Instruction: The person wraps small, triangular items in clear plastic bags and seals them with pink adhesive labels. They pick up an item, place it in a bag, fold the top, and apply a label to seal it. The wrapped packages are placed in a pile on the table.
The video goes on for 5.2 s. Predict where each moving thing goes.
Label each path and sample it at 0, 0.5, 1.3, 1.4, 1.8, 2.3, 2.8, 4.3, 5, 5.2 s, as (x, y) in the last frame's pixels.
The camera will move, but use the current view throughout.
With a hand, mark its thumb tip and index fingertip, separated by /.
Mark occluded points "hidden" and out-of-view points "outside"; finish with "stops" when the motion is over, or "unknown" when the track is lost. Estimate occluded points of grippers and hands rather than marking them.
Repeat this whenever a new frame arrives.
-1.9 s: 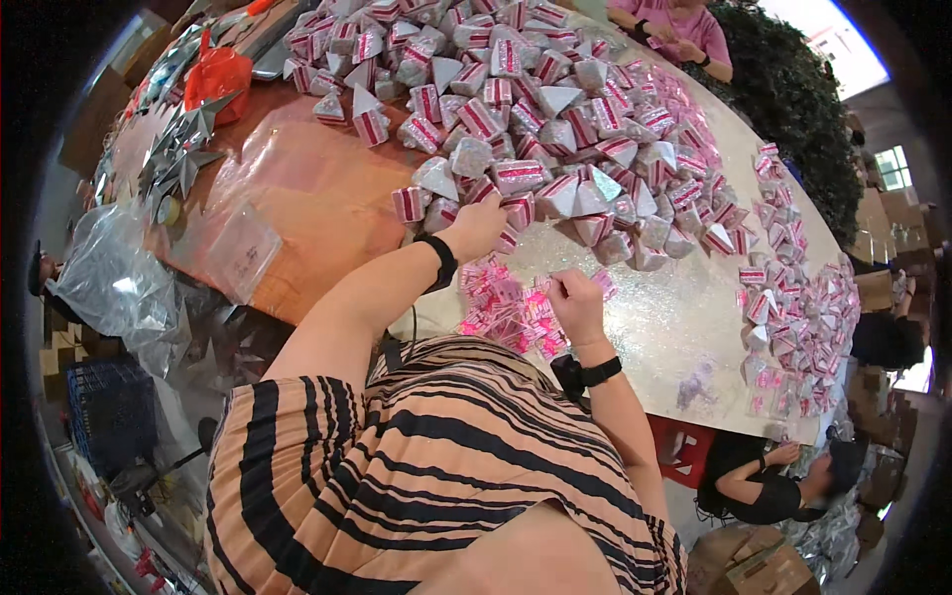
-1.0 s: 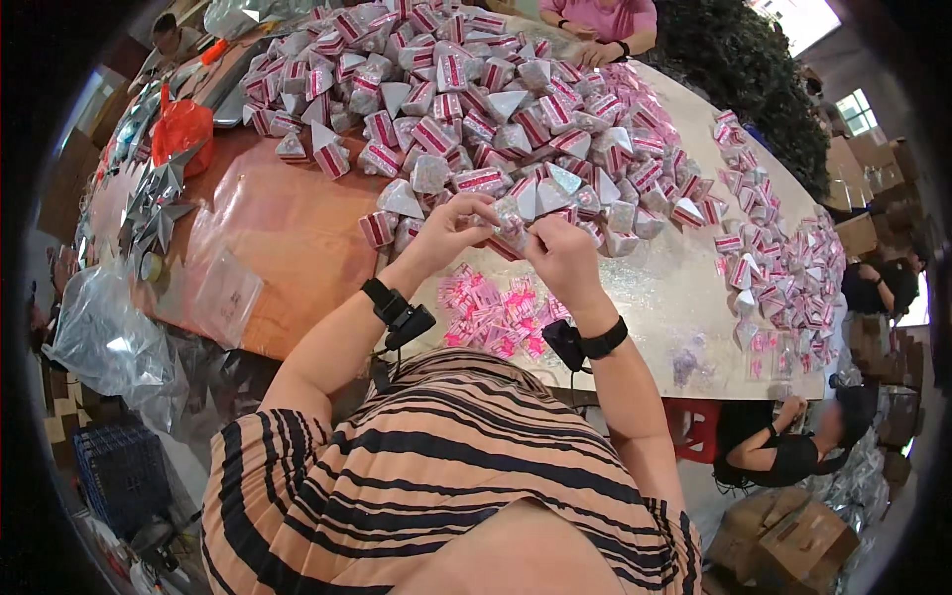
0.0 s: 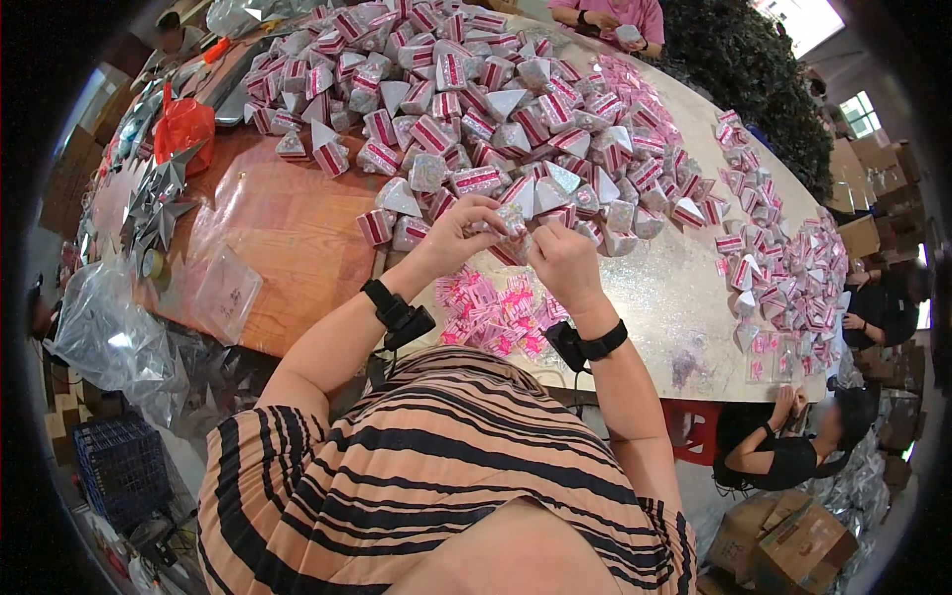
glittery cake-slice ornament: (509, 234) (509, 234) (507, 247) (510, 251) (507, 253) (510, 248) (507, 247) (510, 278) (651, 274) (581, 299)
left hand: (496, 241)/(503, 232) (498, 241)/(505, 234) (503, 243)/(509, 233) (505, 243)/(512, 234) (504, 249)/(514, 239) (512, 246)/(521, 229) (512, 243)/(516, 218) (507, 269)/(519, 247) (490, 271)/(496, 257) (479, 271)/(483, 258)
right hand: (536, 242)/(540, 243) (537, 245)/(543, 247) (539, 258)/(542, 254) (542, 259)/(543, 254) (541, 263)/(544, 259) (548, 261)/(547, 257) (545, 260)/(547, 255) (521, 280)/(526, 288) (661, 284)/(658, 287) (600, 295)/(594, 301)

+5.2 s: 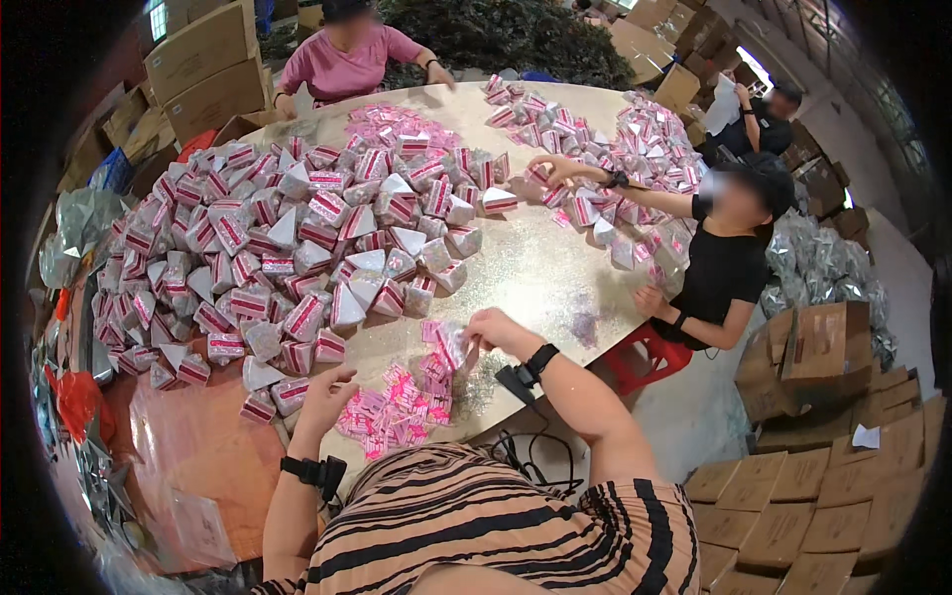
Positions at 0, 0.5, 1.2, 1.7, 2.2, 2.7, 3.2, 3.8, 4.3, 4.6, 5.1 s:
glittery cake-slice ornament: (454, 347) hidden hidden hidden (624, 251) (621, 264) hidden hidden hidden hidden hidden
left hand: (356, 388)/(353, 372) (361, 397)/(358, 380) (417, 453)/(447, 413) (418, 448)/(437, 410) (497, 366)/(501, 329) (514, 309)/(501, 282) (518, 308)/(504, 282) (514, 313)/(502, 288) stops
right hand: (467, 331)/(466, 339) (606, 188)/(614, 181) (491, 385)/(488, 369) (539, 431)/(542, 411) (610, 286)/(630, 267) (623, 280)/(624, 259) (615, 208)/(616, 184) (619, 195)/(621, 182) (615, 193)/(612, 179) (588, 219)/(583, 203) (611, 215)/(604, 203)

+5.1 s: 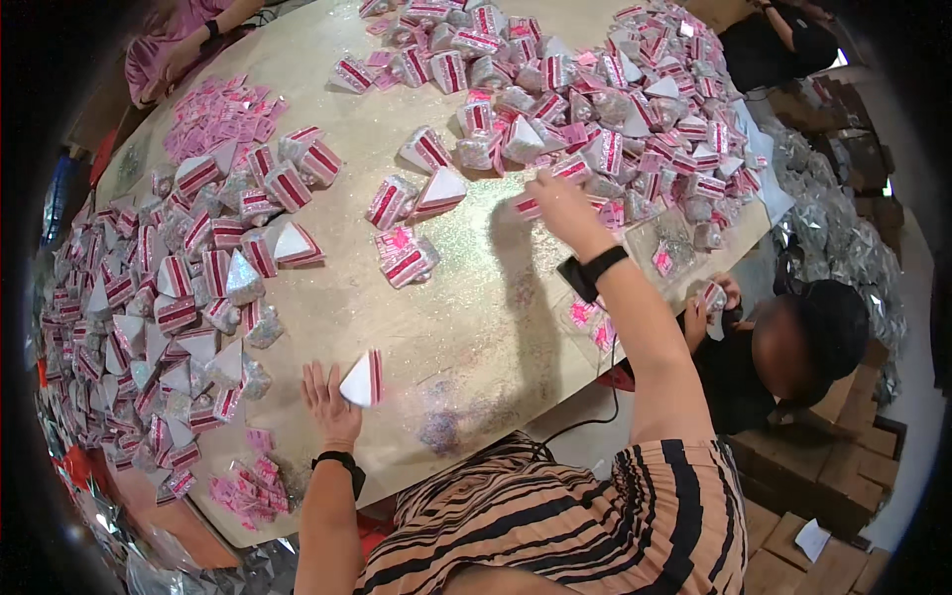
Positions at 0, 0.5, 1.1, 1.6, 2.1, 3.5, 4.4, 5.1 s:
glittery cake-slice ornament: (533, 202) (430, 408) stops
white-topped cake-slice ornament: (442, 189) (442, 189) (442, 189) (442, 189) (506, 152) hidden hidden hidden
cake-slice ornament with pink tag: hidden (559, 209) (470, 301) hidden hidden hidden hidden hidden
left hand: (351, 391)/(334, 365) (347, 391)/(334, 364) (354, 390)/(337, 363) (354, 391)/(337, 366) (356, 393)/(339, 369) (341, 395)/(329, 369) (396, 269)/(368, 227) (402, 263)/(375, 229)
right hand: (538, 210)/(528, 186) (562, 222)/(559, 207) (502, 332)/(487, 321) (434, 285)/(407, 215) (516, 167)/(517, 131) (590, 203)/(632, 191) (581, 123)/(624, 115) (510, 133)/(499, 120)

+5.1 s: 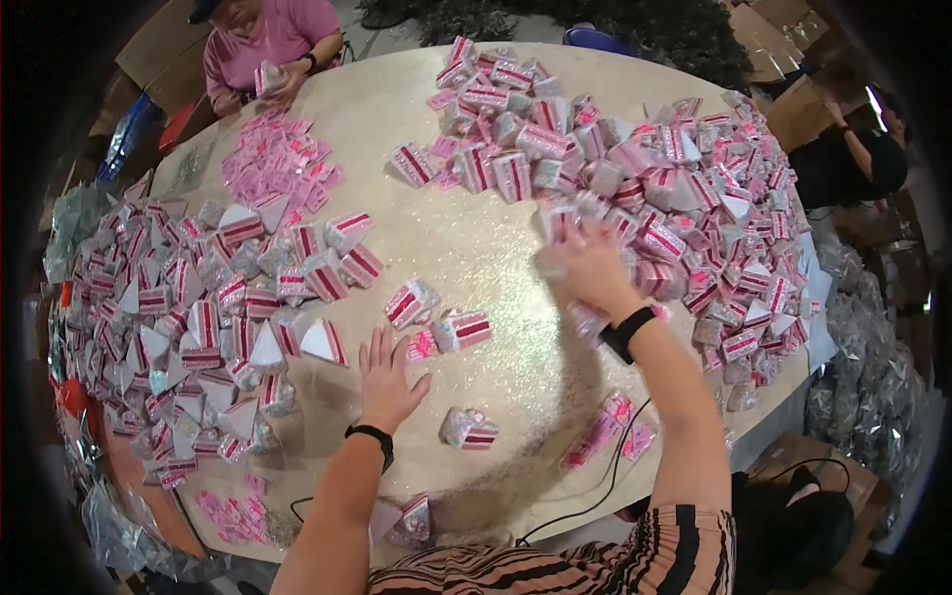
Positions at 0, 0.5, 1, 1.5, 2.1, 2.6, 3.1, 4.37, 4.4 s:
pink-striped cake-slice ornament: (411, 303) (410, 301) (544, 230) hidden hidden hidden hidden hidden hidden
pink-striped cake-slice ornament: hidden hidden hidden hidden (643, 315) (631, 290) (610, 278) hidden hidden
cake-slice ornament with pink tag: hidden hidden hidden hidden hidden (635, 332) hidden (601, 298) (616, 282)
right hand: (565, 268)/(557, 250) (436, 341)/(402, 311) (554, 275)/(548, 255) (613, 328)/(616, 283) (621, 354)/(645, 309) (653, 332)/(647, 298) (634, 300)/(625, 290) (608, 305)/(610, 272) (614, 296)/(619, 264)

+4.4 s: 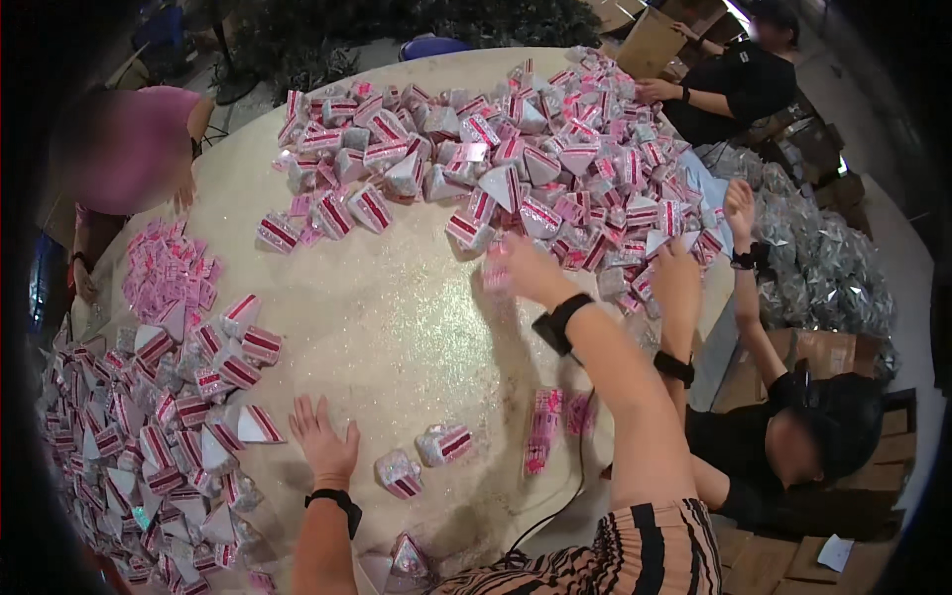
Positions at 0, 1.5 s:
right hand: (501, 282)/(494, 250) (585, 164)/(595, 143)

